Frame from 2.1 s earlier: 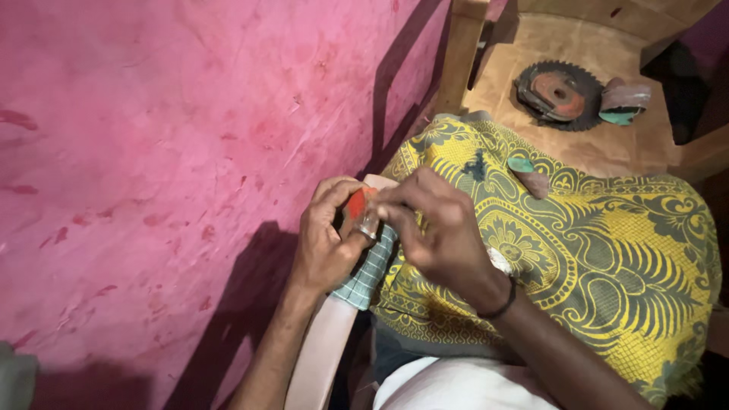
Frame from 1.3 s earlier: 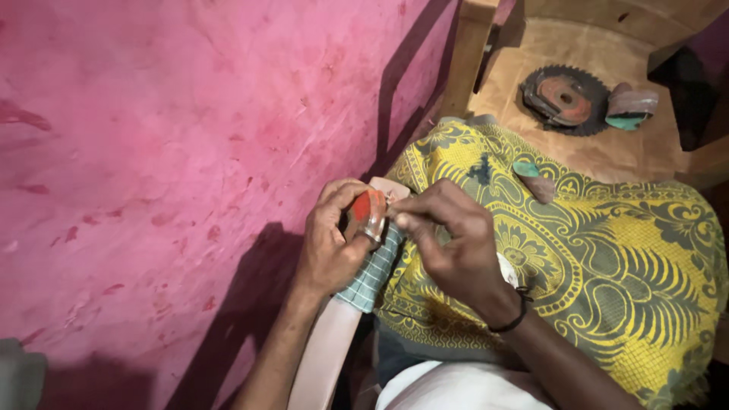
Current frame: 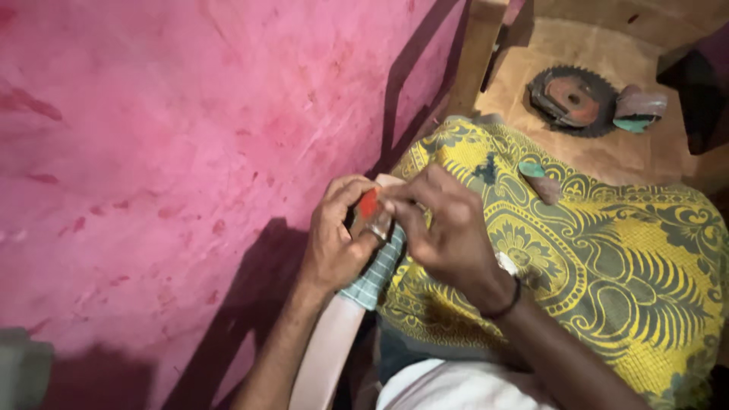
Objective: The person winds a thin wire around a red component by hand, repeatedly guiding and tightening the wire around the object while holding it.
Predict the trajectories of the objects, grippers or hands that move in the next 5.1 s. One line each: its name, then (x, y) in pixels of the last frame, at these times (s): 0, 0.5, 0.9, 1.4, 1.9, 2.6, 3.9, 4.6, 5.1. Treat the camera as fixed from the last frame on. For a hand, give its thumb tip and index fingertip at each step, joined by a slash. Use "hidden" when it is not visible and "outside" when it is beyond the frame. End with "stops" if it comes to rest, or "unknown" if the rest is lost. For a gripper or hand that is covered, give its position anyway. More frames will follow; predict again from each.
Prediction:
small folded sandpaper piece: (382, 198) (382, 217) (384, 218) (386, 192) (387, 189) (383, 182) (393, 237) (370, 220) (370, 236)
left hand: (388, 217)/(378, 190) (382, 218)/(380, 193) (381, 224)/(380, 191) (381, 223)/(381, 197) (375, 227)/(380, 192) (375, 226)/(379, 189) (384, 233)/(373, 190) stops
right hand: (394, 213)/(387, 204) (400, 209)/(391, 200) (391, 209)/(385, 196) (399, 204)/(388, 190) (397, 193)/(390, 184) (399, 194)/(393, 184) (405, 249)/(404, 234) (389, 233)/(381, 222) (385, 228)/(374, 223)

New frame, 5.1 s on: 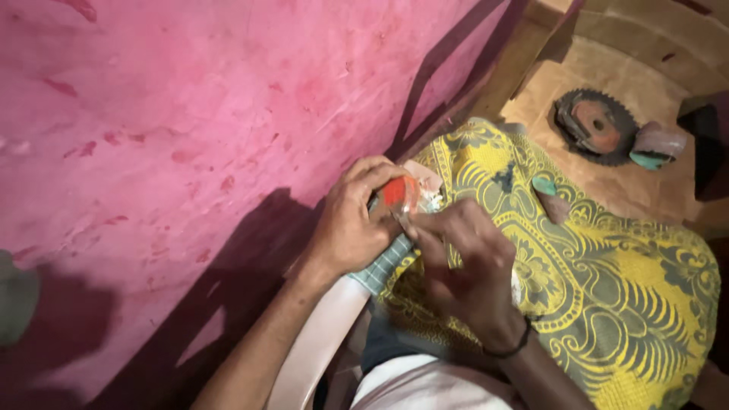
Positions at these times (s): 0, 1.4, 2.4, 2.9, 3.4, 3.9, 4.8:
red metal cutter disc: (393, 198) (387, 199) (401, 209) (405, 207) (399, 207) (397, 209) (416, 190)
small folded sandpaper piece: (399, 215) (409, 181) (476, 205) (454, 213) (434, 215) (453, 217) (465, 217)
left hand: (405, 218)/(404, 175) (404, 212)/(400, 177) (411, 244)/(415, 160) (416, 232)/(415, 171) (415, 233)/(412, 175) (412, 239)/(418, 179) (463, 195)/(464, 159)
right hand: (415, 211)/(407, 203) (420, 202)/(420, 188) (483, 190)/(466, 180) (474, 194)/(466, 192) (443, 226)/(441, 204) (469, 205)/(451, 199) (475, 199)/(456, 195)

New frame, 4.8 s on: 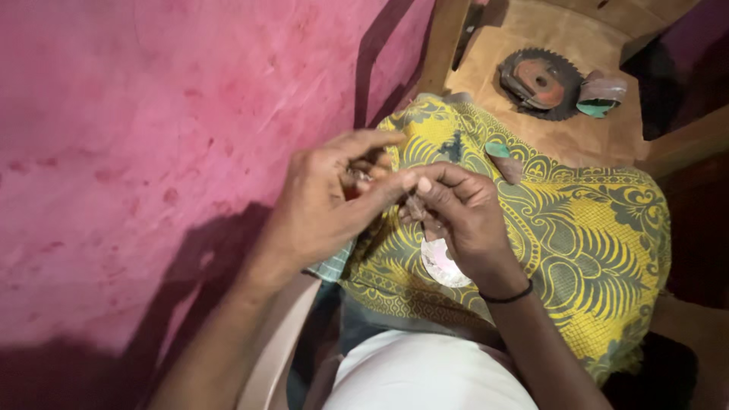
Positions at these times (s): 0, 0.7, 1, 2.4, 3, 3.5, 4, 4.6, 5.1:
small folded sandpaper piece: (415, 200) (413, 190) (410, 200) (410, 210) (407, 208) (408, 211) (405, 203) (406, 197) (411, 175)
left hand: (405, 180)/(402, 143) (405, 186)/(403, 168) (403, 185)/(403, 174) (401, 198)/(401, 190) (399, 196)/(401, 188) (406, 198)/(410, 190) (402, 201)/(407, 186) (402, 197)/(405, 188) (407, 185)/(402, 159)
right hand: (423, 181)/(405, 180) (420, 195)/(412, 176) (419, 195)/(410, 177) (417, 197)/(415, 186) (419, 199)/(417, 188) (414, 206)/(421, 194) (418, 200)/(419, 190) (418, 200)/(417, 186) (434, 172)/(426, 159)

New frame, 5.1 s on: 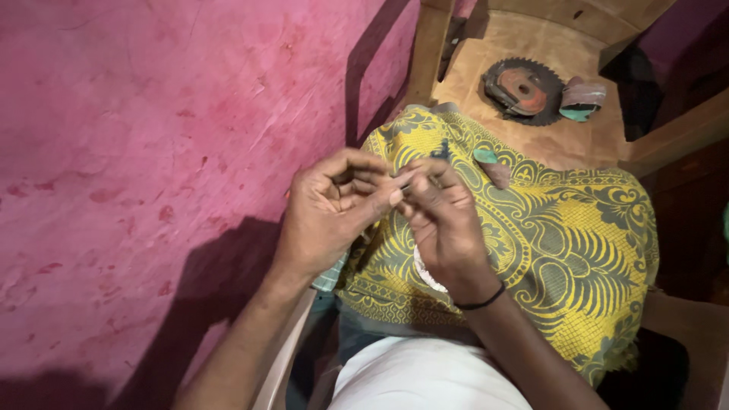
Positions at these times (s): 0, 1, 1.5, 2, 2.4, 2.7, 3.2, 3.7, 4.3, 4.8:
red metal cutter disc: hidden (342, 216) (343, 217) (339, 214) (339, 217) (338, 216) (336, 217) (342, 218) (325, 220) (319, 222)
small folded sandpaper piece: (402, 181) (367, 226) (361, 233) (356, 224) (377, 227) (365, 229) (351, 232) (351, 236) (346, 214) (302, 225)
left hand: (398, 192)/(392, 166) (365, 243)/(350, 178) (367, 246)/(351, 184) (362, 244)/(352, 186) (360, 248)/(354, 190) (354, 240)/(353, 195) (349, 238)/(350, 187) (355, 239)/(354, 185) (353, 261)/(308, 169) (346, 257)/(318, 170)
right hand: (425, 178)/(416, 166) (380, 236)/(376, 219) (365, 226)/(361, 213) (367, 228)/(363, 217) (392, 235)/(388, 221) (375, 235)/(368, 220) (354, 223)/(351, 210) (347, 221)/(347, 208) (362, 220)/(353, 206) (323, 239)/(316, 229)

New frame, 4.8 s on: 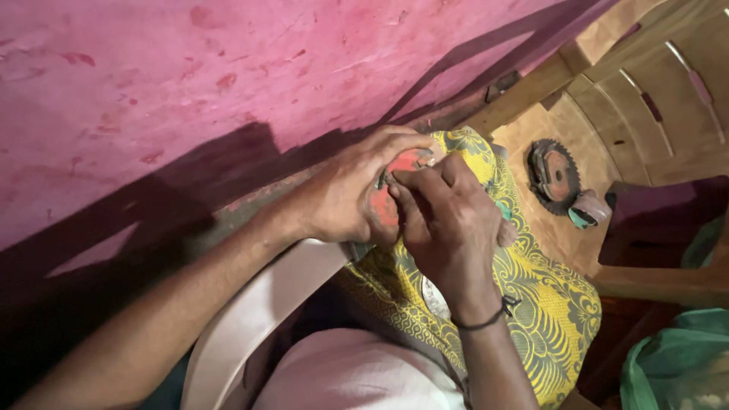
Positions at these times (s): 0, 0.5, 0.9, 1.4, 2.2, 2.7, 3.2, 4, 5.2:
small folded sandpaper piece: (390, 179) (399, 203) (394, 185) (384, 172) (409, 178) (418, 180) (401, 167) (397, 171) (411, 187)
left hand: (390, 231)/(432, 142) (399, 222)/(430, 133) (398, 218)/(433, 139) (397, 226)/(434, 136) (401, 221)/(431, 130) (394, 221)/(432, 137) (392, 214)/(429, 134) (393, 218)/(433, 136) (398, 208)/(429, 128)
right hand: (397, 203)/(403, 192) (399, 193)/(402, 185) (400, 194)/(401, 182) (393, 190)/(398, 181) (415, 185)/(421, 178) (415, 183)/(419, 170) (413, 184)/(414, 172) (400, 184)/(404, 163) (416, 192)/(420, 186)

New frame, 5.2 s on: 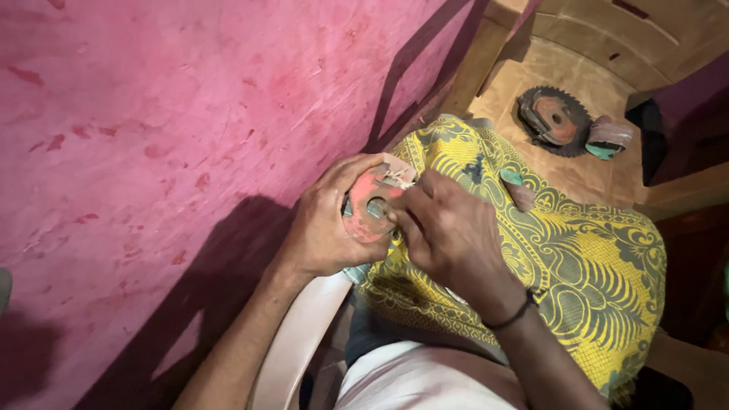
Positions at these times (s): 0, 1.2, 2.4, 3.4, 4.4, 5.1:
red metal cutter disc: (372, 205) (372, 202) (363, 204) (374, 201) (379, 166) (375, 185)
small folded sandpaper piece: (386, 207) (374, 216) (360, 217) (460, 187) (463, 192) (434, 194)
left hand: (386, 229)/(376, 150) (384, 237)/(375, 153) (387, 236)/(375, 154) (377, 237)/(366, 151) (392, 202)/(363, 92) (369, 144)/(363, 121)
right hand: (393, 210)/(394, 202) (380, 221)/(383, 214) (368, 224)/(370, 218) (459, 180)/(452, 178) (478, 184)/(457, 180) (453, 191)/(430, 195)

